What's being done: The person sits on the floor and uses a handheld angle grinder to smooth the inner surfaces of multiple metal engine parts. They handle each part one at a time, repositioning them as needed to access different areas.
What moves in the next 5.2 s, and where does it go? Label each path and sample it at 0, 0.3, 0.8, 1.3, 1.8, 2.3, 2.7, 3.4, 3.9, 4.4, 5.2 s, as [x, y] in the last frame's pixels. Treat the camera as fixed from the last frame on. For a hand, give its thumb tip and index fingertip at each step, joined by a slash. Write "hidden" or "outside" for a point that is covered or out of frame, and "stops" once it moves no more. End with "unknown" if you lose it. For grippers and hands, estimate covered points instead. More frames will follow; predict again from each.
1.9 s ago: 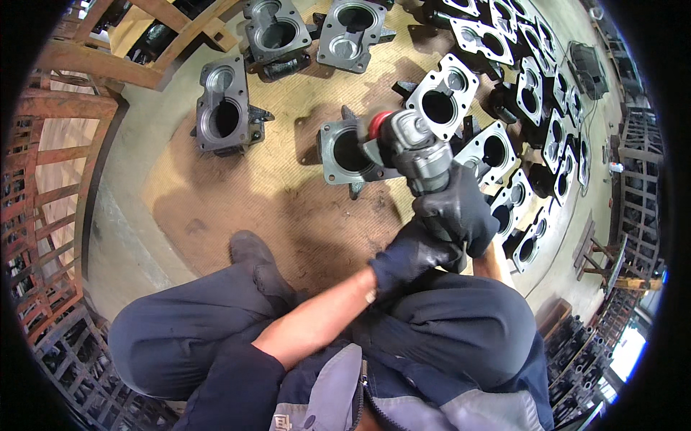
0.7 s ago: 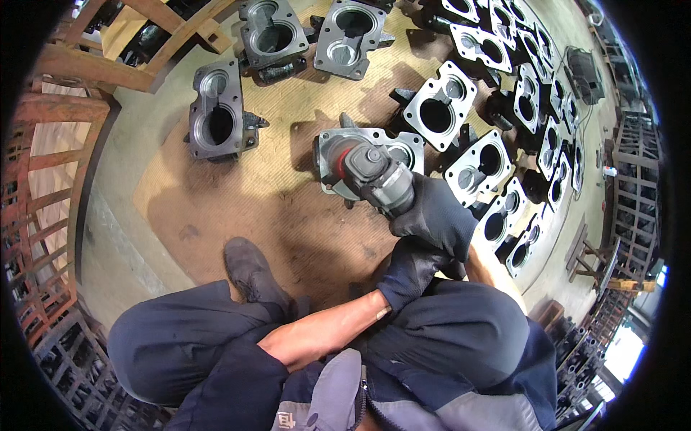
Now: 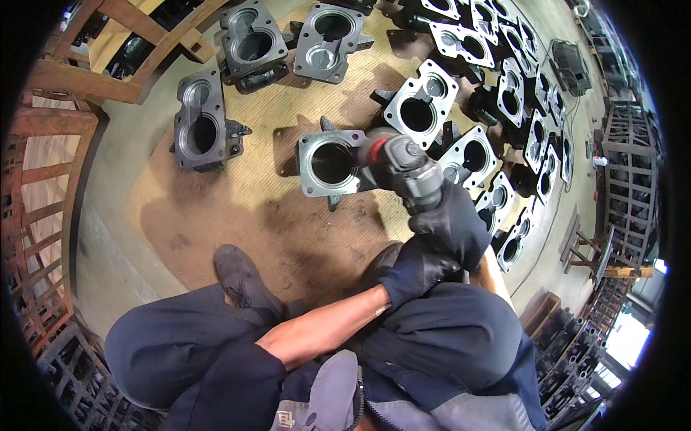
angle grinder with red wire brush: [419, 181] [428, 181] [428, 181] [445, 177] [469, 173] [446, 171] [437, 172] [431, 165] [428, 162] [418, 152] [410, 152]
cast metal engine part with two bores: [351, 163] [351, 163] [351, 163] [351, 163] [340, 160] [326, 159] stops
left hand: [447, 265]/[448, 253] [459, 264]/[462, 248] [465, 259]/[465, 244] [422, 237]/[420, 223] [304, 148]/[316, 125] [458, 252]/[449, 243] [487, 246]/[481, 220] [485, 239]/[479, 216] [483, 237]/[480, 215] [479, 221]/[476, 204] [473, 219]/[467, 195]
right hand: [408, 220]/[410, 195] [425, 217]/[426, 200] [425, 219]/[425, 198] [435, 214]/[437, 197] [457, 212]/[456, 191] [442, 209]/[443, 186] [438, 208]/[440, 183] [434, 198]/[434, 173] [434, 195]/[434, 169] [426, 184]/[425, 158] [414, 186]/[413, 157]

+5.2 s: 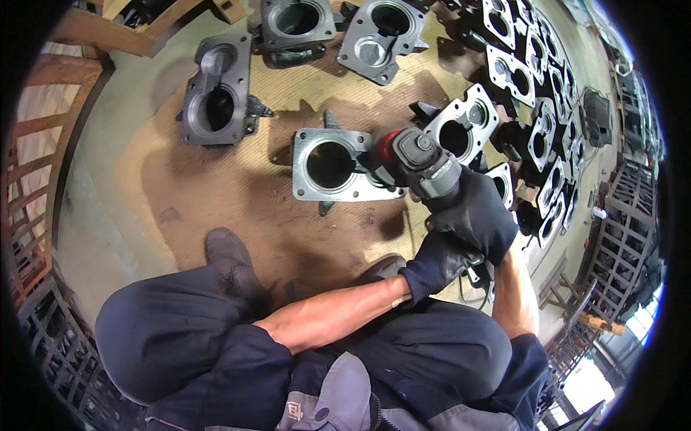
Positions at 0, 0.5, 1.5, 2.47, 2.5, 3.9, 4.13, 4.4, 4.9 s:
angle grinder with red wire brush: [436, 176] [416, 161] [398, 154] [374, 205] [374, 206] [514, 96] [552, 54] [493, 84] [446, 116]
left hand: [479, 254]/[477, 229] [472, 238]/[470, 223] [463, 232]/[462, 217] [442, 266]/[443, 251] [441, 267]/[442, 251] [497, 198]/[502, 186] [530, 170]/[530, 158] [514, 185]/[516, 156] [483, 212]/[487, 197]
right hand: [436, 216]/[439, 183] [414, 204]/[418, 171] [396, 199]/[398, 163] [385, 244]/[387, 209] [386, 245]/[387, 209] [491, 131]/[488, 114] [536, 110]/[533, 113] [488, 131]/[485, 103] [443, 153]/[445, 127]

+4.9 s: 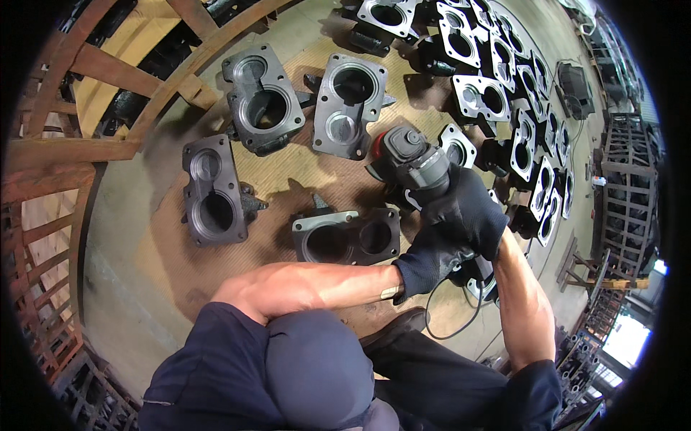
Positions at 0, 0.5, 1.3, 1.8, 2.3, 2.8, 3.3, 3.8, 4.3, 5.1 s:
angle grinder with red wire brush: [425, 170] [409, 178] [413, 183] [418, 163] [422, 173] [382, 177] [380, 166] [380, 159] [383, 159] [378, 168]
left hand: [474, 249]/[477, 233] [464, 252]/[470, 239] [465, 254]/[467, 242] [465, 244]/[468, 231] [458, 254]/[465, 241] [423, 255]/[434, 235] [436, 244]/[444, 228] [442, 235]/[442, 228] [439, 241]/[444, 224] [435, 249]/[445, 230]
right hand: [426, 215]/[426, 184] [419, 212]/[419, 184] [415, 219]/[418, 194] [417, 199]/[419, 179] [412, 210]/[414, 187] [381, 216]/[392, 188] [382, 204]/[391, 180] [381, 193]/[389, 172] [379, 197]/[386, 175] [378, 205]/[386, 181]

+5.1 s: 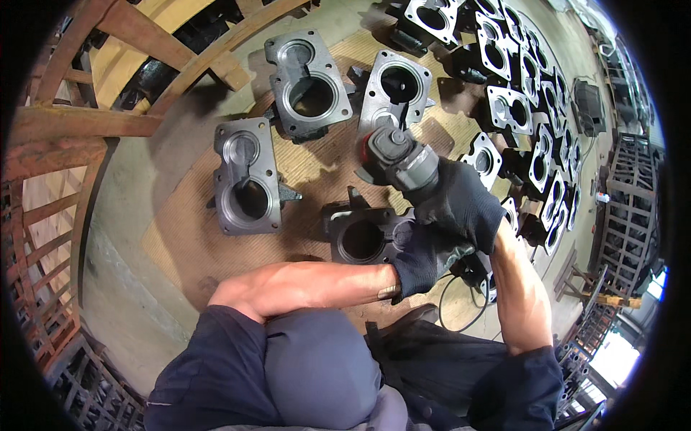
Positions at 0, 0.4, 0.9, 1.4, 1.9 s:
angle grinder with red wire brush: [415, 168] [418, 123] [447, 103] [419, 85] [428, 75]
left hand: [460, 250]/[469, 232] [468, 197]/[468, 192] [484, 187]/[483, 164] [470, 160]/[469, 155] [482, 147]/[482, 139]
right hand: [417, 205]/[422, 182] [423, 161]/[422, 145] [448, 141]/[447, 126] [431, 127]/[426, 114] [441, 114]/[434, 100]

